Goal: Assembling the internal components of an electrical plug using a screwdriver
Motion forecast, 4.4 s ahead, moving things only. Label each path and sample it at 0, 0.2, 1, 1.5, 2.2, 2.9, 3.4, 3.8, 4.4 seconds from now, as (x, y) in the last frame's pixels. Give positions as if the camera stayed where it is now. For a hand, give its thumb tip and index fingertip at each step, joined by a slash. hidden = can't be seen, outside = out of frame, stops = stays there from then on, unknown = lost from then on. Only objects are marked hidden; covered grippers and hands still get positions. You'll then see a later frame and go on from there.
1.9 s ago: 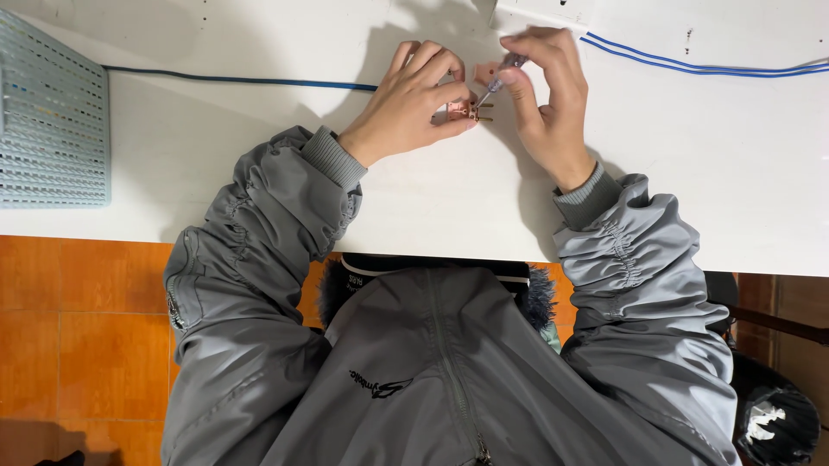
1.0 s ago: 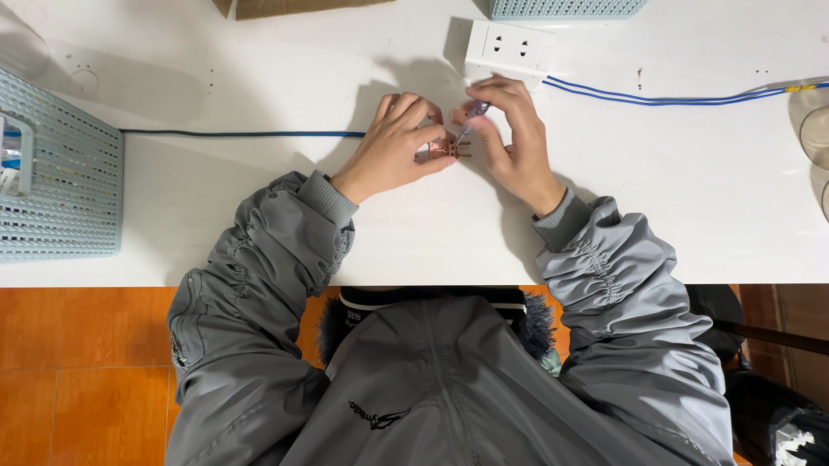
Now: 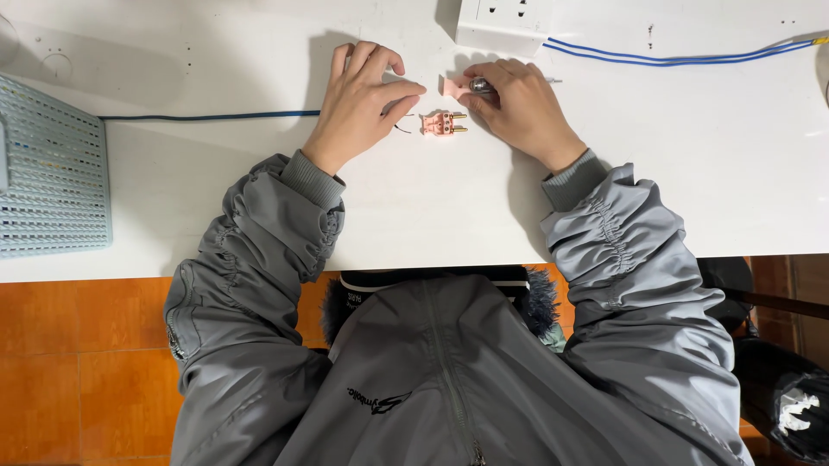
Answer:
clear-handled screwdriver: (492, 85) (485, 94) (478, 107) (474, 107) (474, 84) (445, 77) (460, 79) (455, 82) (481, 47)
pink two-pin plug body: (440, 123) (438, 125) (440, 125) (440, 119) (428, 80) (389, 32) (416, 54) stops
pink plug cover: (456, 87) (446, 103) (439, 121) (440, 117) (428, 78) (390, 33) (417, 55) stops
left hand: (418, 91)/(420, 96) (421, 94)/(420, 100) (419, 94)/(410, 90) (440, 115)/(436, 101) (421, 89)/(424, 66) (391, 52)/(391, 32) (418, 76)/(426, 61) (421, 82)/(428, 63) (403, 68)/(416, 55)
right hand: (463, 96)/(469, 78) (449, 123)/(455, 95) (449, 138)/(456, 116) (437, 128)/(448, 104) (433, 99)/(446, 61) (434, 83)/(419, 82) (430, 64)/(427, 61) (424, 70)/(424, 66) (461, 49)/(451, 28)

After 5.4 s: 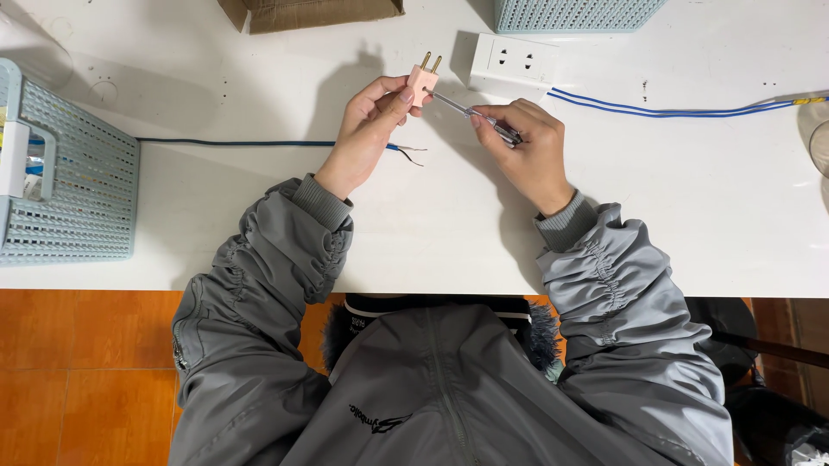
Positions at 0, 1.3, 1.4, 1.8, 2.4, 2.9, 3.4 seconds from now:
left hand: (409, 95)/(417, 87) (429, 112)/(419, 98) (428, 112)/(418, 98) (428, 111)/(418, 97) (429, 113)/(419, 99) (426, 110)/(417, 104) (424, 110)/(415, 106)

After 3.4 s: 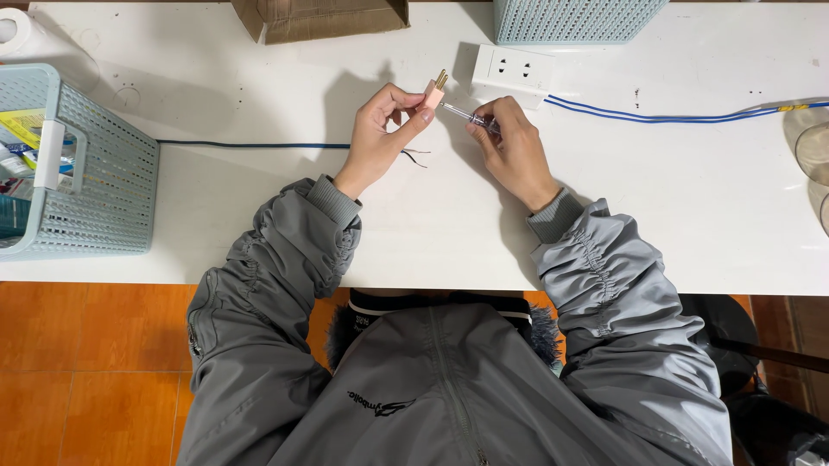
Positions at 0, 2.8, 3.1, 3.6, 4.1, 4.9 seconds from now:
clear-handled screwdriver: (474, 119) (464, 136) stops
left hand: (428, 112)/(420, 108) (362, 99)/(361, 96) (415, 165)/(404, 157) (425, 147)/(420, 151) (427, 149)/(423, 150) (424, 142)/(422, 142)

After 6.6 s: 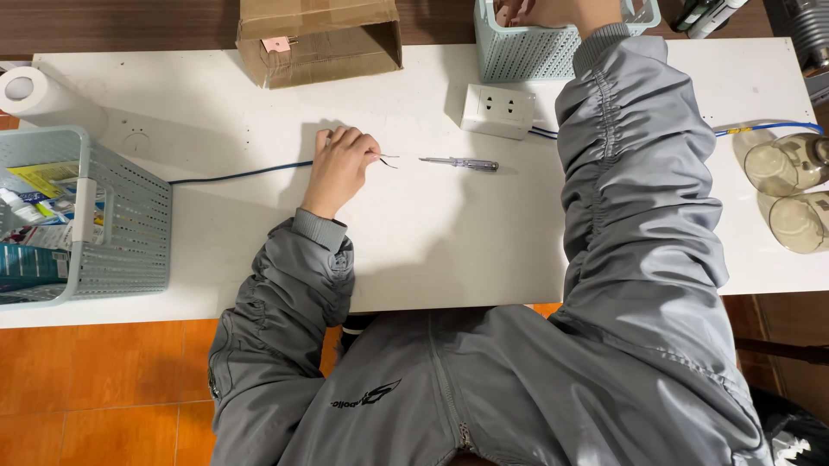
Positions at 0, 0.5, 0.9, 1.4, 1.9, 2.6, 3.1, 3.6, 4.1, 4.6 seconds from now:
clear-handled screwdriver: (461, 163) (461, 163) (461, 163) (461, 163) (466, 157) (462, 151) (459, 154) (459, 154) (449, 157) (443, 160)
pink two-pin plug body: hidden hidden hidden (438, 169) (410, 154) (429, 173) (432, 176) stops
pink plug cover: hidden hidden hidden (437, 168) (410, 154) (429, 173) (432, 175) stops
left hand: (378, 156)/(373, 157) (375, 151)/(370, 153) (387, 149)/(382, 130) (441, 182)/(440, 149) (423, 163)/(419, 124) (438, 181)/(430, 167) (445, 187)/(430, 170) (444, 199)/(430, 173) (448, 199)/(431, 181) (449, 199)/(428, 180)
right hand: (521, 48)/(530, 54) (535, 36)/(548, 42) (530, 46)/(546, 49) (449, 175)/(456, 167) (470, 164)/(477, 153) (471, 151)/(467, 130) (466, 154)/(462, 134) (461, 155)/(460, 128) (449, 160)/(446, 137) (443, 157)/(432, 149)

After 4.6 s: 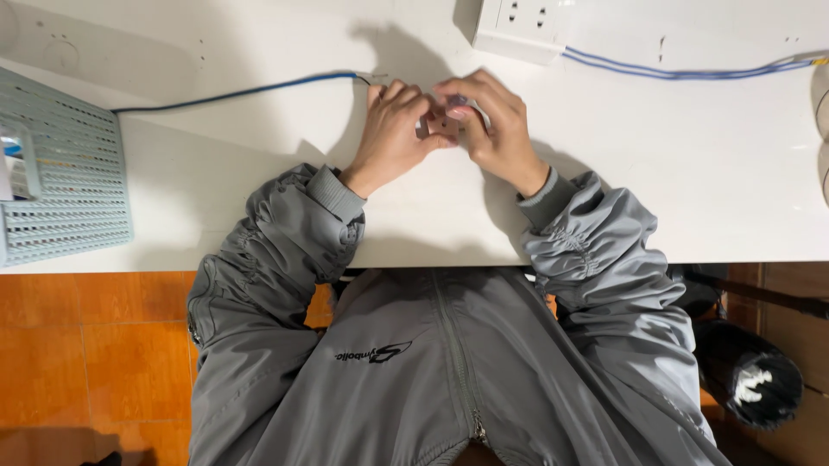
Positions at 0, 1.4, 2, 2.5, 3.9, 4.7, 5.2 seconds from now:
clear-handled screwdriver: (456, 104) (471, 132) (474, 132) (482, 129) (475, 136) (550, 85) (498, 152)
pink two-pin plug body: (442, 124) (443, 133) (449, 133) (455, 129) (447, 132) (456, 123) (421, 90)
pink plug cover: (442, 123) (443, 132) (449, 132) (456, 128) (448, 131) (456, 124) (421, 91)
left hand: (459, 145)/(434, 121) (456, 150)/(440, 126) (456, 148)/(443, 125) (458, 146)/(443, 125) (456, 146)/(440, 127) (451, 133)/(457, 119) (407, 74)/(418, 60)
right hand: (456, 100)/(442, 88) (454, 123)/(450, 91) (461, 120)/(453, 90) (466, 118)/(457, 87) (461, 126)/(457, 93) (532, 85)/(539, 39) (464, 139)/(458, 136)

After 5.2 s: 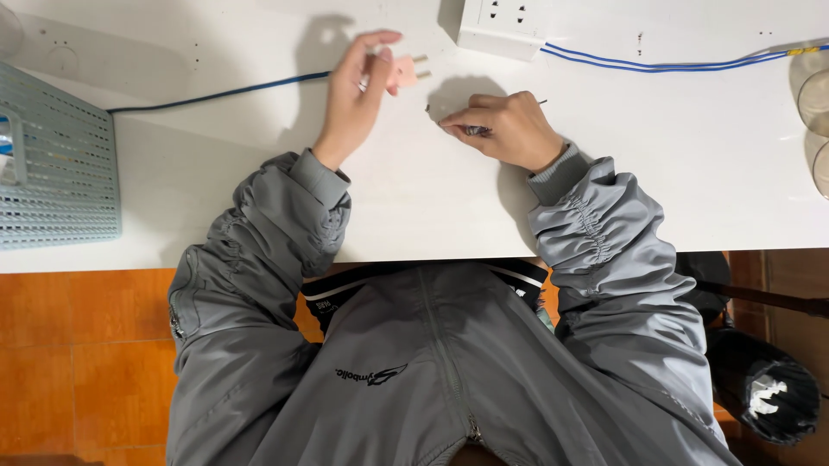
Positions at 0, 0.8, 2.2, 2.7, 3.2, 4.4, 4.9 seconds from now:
clear-handled screwdriver: (482, 128) (449, 101) (494, 59) (471, 65) (514, 38) (468, 54) (468, 54)
blue cable with stripped ends: (240, 89) (240, 89) (240, 89) (240, 89) (240, 89) (251, 112) (254, 117)
pink two-pin plug body: (403, 71) (368, 46) (422, 115) stops
pink plug cover: (403, 71) (371, 46) (457, 79) stops
left hand: (388, 53)/(399, 42) (348, 30)/(349, 11) (430, 124)/(428, 108) (434, 123)/(427, 107) (399, 76)/(393, 50) (414, 101)/(410, 104) (420, 118)/(413, 109)
right hand: (450, 124)/(444, 122) (416, 101)/(407, 86) (469, 76)/(473, 34) (463, 67)/(467, 32) (504, 43)/(522, 33) (430, 99)/(432, 97) (440, 111)/(442, 102)

